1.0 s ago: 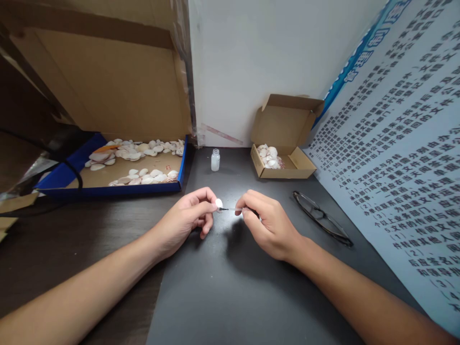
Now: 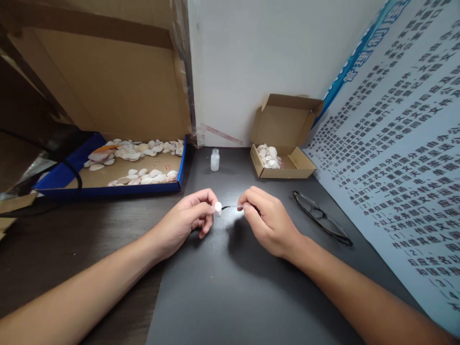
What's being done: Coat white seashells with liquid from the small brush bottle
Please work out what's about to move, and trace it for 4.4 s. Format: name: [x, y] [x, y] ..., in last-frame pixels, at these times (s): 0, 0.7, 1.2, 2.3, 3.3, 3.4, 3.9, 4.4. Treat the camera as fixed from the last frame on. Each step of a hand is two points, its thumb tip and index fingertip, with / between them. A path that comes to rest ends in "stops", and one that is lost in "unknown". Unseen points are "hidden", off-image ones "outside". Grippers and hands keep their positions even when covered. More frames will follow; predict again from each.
right hand: [246, 205]/[243, 214] [243, 205]/[242, 212] [242, 205]/[240, 214] [241, 209]/[239, 215] [242, 209]/[241, 216] [242, 212]/[242, 219] [241, 216]/[243, 223] [239, 215]/[241, 220]

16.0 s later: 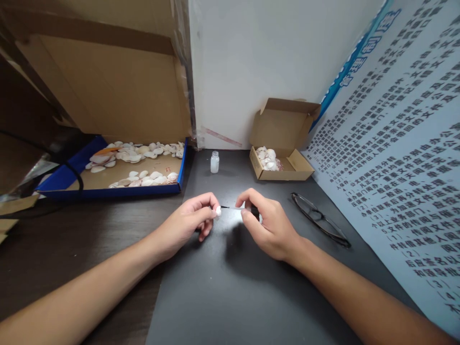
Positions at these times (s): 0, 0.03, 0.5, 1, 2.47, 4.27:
small bottle-cap brush: [240, 209] [240, 210] [238, 213] [240, 212] [221, 197] [223, 200]
right hand: [244, 213]/[239, 212] [243, 213]/[238, 213] [238, 213]/[235, 213] [240, 214]/[235, 211] [252, 228]/[248, 209] [318, 274]/[298, 266]

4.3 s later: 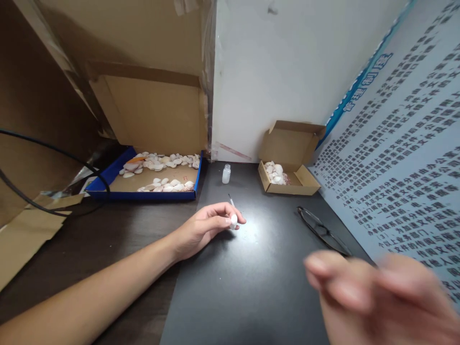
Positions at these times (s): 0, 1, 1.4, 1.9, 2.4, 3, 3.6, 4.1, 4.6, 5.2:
white seashell: [234, 220] [226, 208] [228, 208] [228, 210] [228, 210] [229, 211] [230, 211] [230, 212] [229, 210] [228, 209]
small bottle-cap brush: [234, 208] [247, 205] [248, 210] [253, 211] [250, 213] [250, 212] [254, 217] stops
left hand: [233, 222]/[234, 224] [229, 208]/[228, 211] [230, 209]/[227, 211] [232, 210]/[228, 214] [232, 210]/[229, 213] [232, 211]/[228, 215] [233, 211]/[227, 217] [233, 211]/[226, 217] stops
right hand: [312, 272]/[296, 265] [258, 207]/[252, 202] [254, 211]/[249, 208] [255, 209]/[251, 209] [256, 209]/[251, 211] [257, 209]/[250, 209] [252, 213]/[250, 217] [253, 215]/[249, 214] [251, 217]/[250, 219] [252, 218]/[250, 218]

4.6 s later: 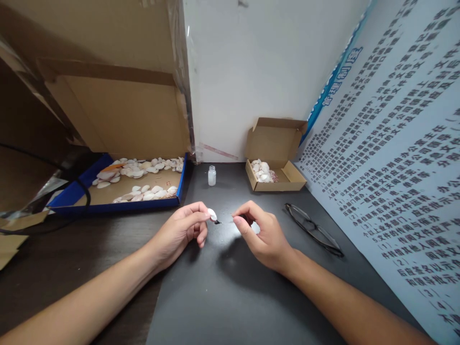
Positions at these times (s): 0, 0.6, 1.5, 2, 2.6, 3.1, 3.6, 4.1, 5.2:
small bottle-cap brush: [237, 222] [237, 221] [237, 220] [235, 221] [238, 219] [236, 223] [239, 221] [236, 174] [217, 151]
right hand: [236, 220]/[235, 223] [236, 223]/[235, 222] [236, 219]/[235, 221] [236, 218]/[234, 220] [237, 219]/[237, 219] [235, 221]/[237, 222] [236, 218]/[239, 220] [236, 168]/[239, 171] [207, 144]/[215, 150]

